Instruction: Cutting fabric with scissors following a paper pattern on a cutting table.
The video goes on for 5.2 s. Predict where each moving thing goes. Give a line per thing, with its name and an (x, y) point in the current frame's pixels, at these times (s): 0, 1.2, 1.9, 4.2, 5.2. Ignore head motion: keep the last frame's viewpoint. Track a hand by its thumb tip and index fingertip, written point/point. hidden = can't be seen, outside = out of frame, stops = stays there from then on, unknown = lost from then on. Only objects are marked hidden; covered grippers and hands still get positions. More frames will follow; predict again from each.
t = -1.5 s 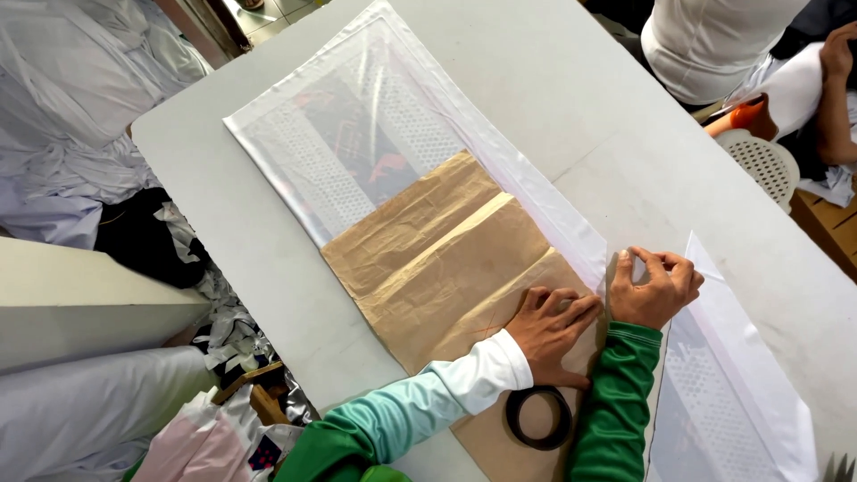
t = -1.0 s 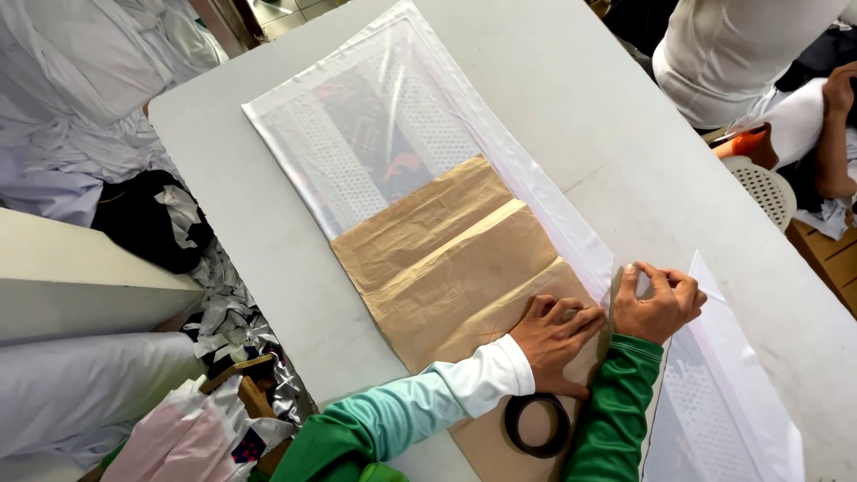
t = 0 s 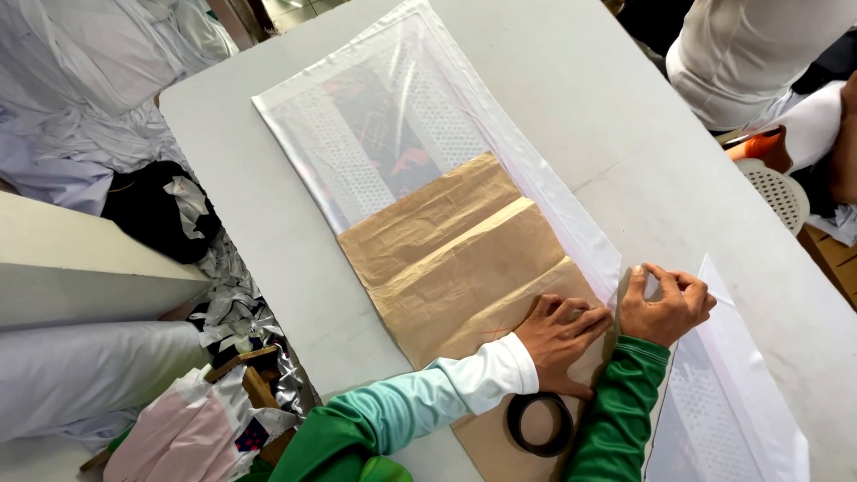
left hand: (591, 403)/(608, 317) (591, 403)/(608, 318) (589, 408)/(607, 321) (541, 234)/(546, 205) (484, 185)/(499, 175)
right hand: (642, 270)/(650, 265) (641, 270)/(650, 265) (640, 272)/(649, 268) (582, 309)/(613, 297) (585, 327)/(598, 325)

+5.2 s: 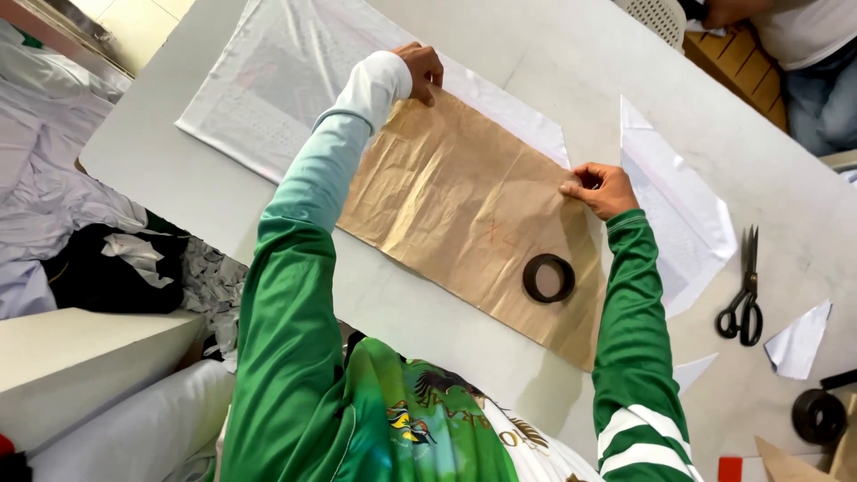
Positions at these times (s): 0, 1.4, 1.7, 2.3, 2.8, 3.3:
brown paper pattern: (471, 221) (488, 217) (486, 212) (480, 217) stops
right hand: (559, 188)/(567, 181) (573, 195)/(578, 183) (566, 194)/(574, 183) (562, 198)/(566, 187) (583, 187)/(580, 185) (595, 180)/(589, 176)

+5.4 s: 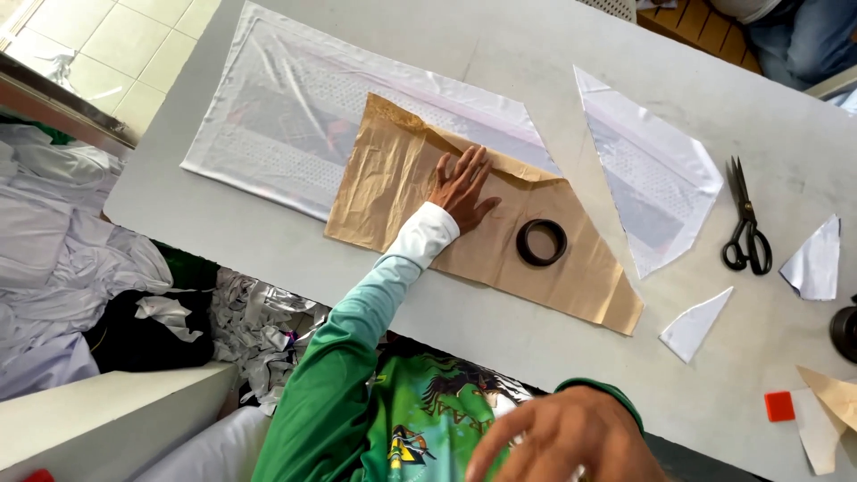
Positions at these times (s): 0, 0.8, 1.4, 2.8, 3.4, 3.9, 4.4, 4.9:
left hand: (498, 200)/(491, 160) (494, 200)/(488, 160) (494, 199)/(485, 161) (492, 194)/(483, 165) (488, 192)/(476, 160) (482, 193)/(476, 161) (495, 190)/(492, 161) (484, 196)/(482, 163)
right hand: outside (466, 348)/(484, 352) (462, 366)/(491, 366) unknown

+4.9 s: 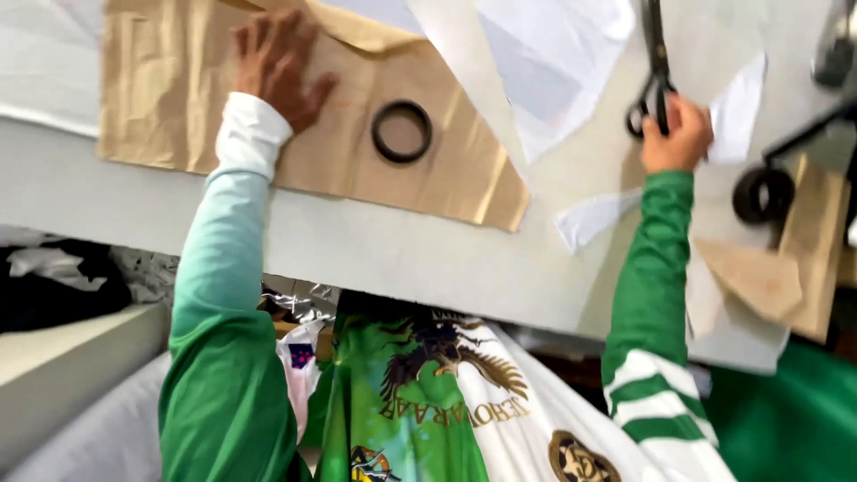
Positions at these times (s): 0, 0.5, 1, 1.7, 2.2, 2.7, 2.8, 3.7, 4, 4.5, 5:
brown paper pattern: (311, 104) (316, 103) (311, 99) (319, 103) (319, 97) (313, 92) (311, 90) (294, 85) stops
black tailor's scissors: (657, 67) (668, 68) (695, 45) (533, 55) (517, 63) (514, 61) (511, 51) (476, 7) (477, 8) (460, 2) outside
left hand: (333, 75)/(314, 22) (341, 74)/(318, 21) (341, 68)/(317, 16) (342, 72)/(324, 19) (341, 69)/(325, 15) stops
right hand: (651, 116)/(669, 93) (659, 111)/(689, 69) (684, 84)/(695, 55) (562, 84)/(548, 57) (545, 90)/(530, 66) (546, 84)/(530, 62) (547, 78)/(528, 57) (514, 38)/(494, 10) (516, 39)/(497, 10) (498, 37)/(479, 2) (478, 31)/outside

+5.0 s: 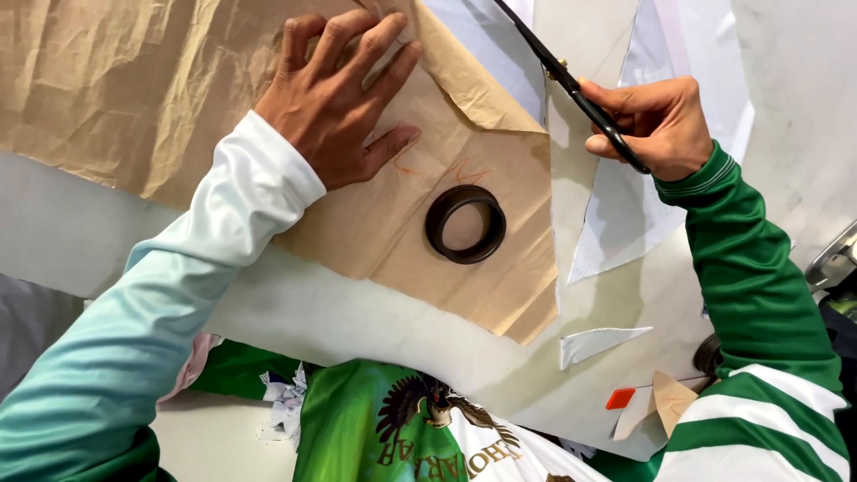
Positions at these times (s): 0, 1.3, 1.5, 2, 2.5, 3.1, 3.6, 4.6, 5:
brown paper pattern: (328, 137) (316, 130) (317, 129) (315, 125) (312, 110) (317, 106) (321, 102) (312, 97) (314, 98)
black tailor's scissors: (569, 83) (534, 38) (526, 23) outside outside outside outside outside outside
left hand: (414, 125)/(410, 49) (414, 130)/(404, 45) (413, 129)/(404, 44) (413, 132)/(401, 42) (414, 129)/(398, 34) (411, 122)/(399, 31) (412, 121)/(397, 31) (372, 98)/(390, 32) (371, 102)/(393, 45)
right hand: (588, 147)/(585, 87) (546, 102)/(544, 35) (543, 87)/(538, 21) (528, 69)/(523, 0) (499, 45)/outside (477, 3)/outside outside outside outside

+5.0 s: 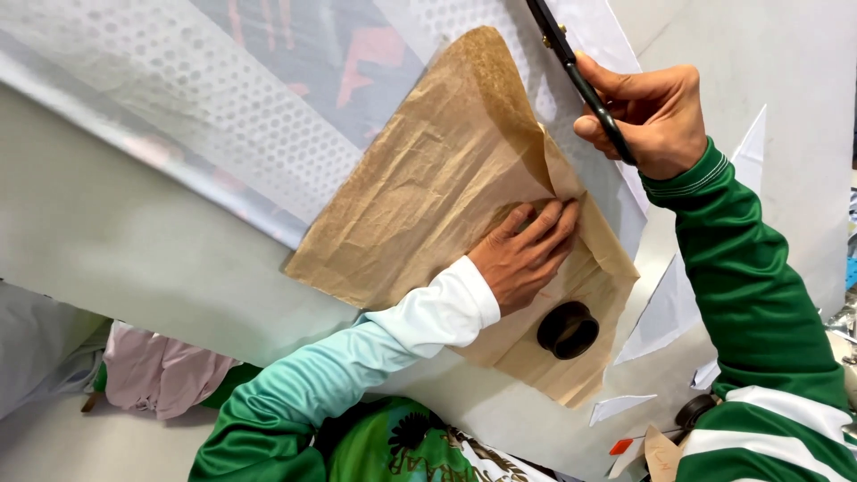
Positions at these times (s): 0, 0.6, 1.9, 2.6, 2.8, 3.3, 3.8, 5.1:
brown paper pattern: (493, 241) (482, 236) (476, 236) (477, 242) (476, 242) (473, 249) (480, 260) (469, 441)
black tailor's scissors: (568, 59) (543, 19) outside outside outside outside outside (237, 417)
left hand: (542, 256)/(570, 225) (544, 257)/(568, 229) (554, 254)/(572, 227) (557, 251)/(572, 226) (556, 251)/(571, 228) (557, 250)/(570, 225) (562, 255)/(577, 228) (329, 467)/(340, 446)
right hand: (575, 127)/(577, 60) (559, 94)/(556, 22) outside outside outside outside outside outside/(261, 397)

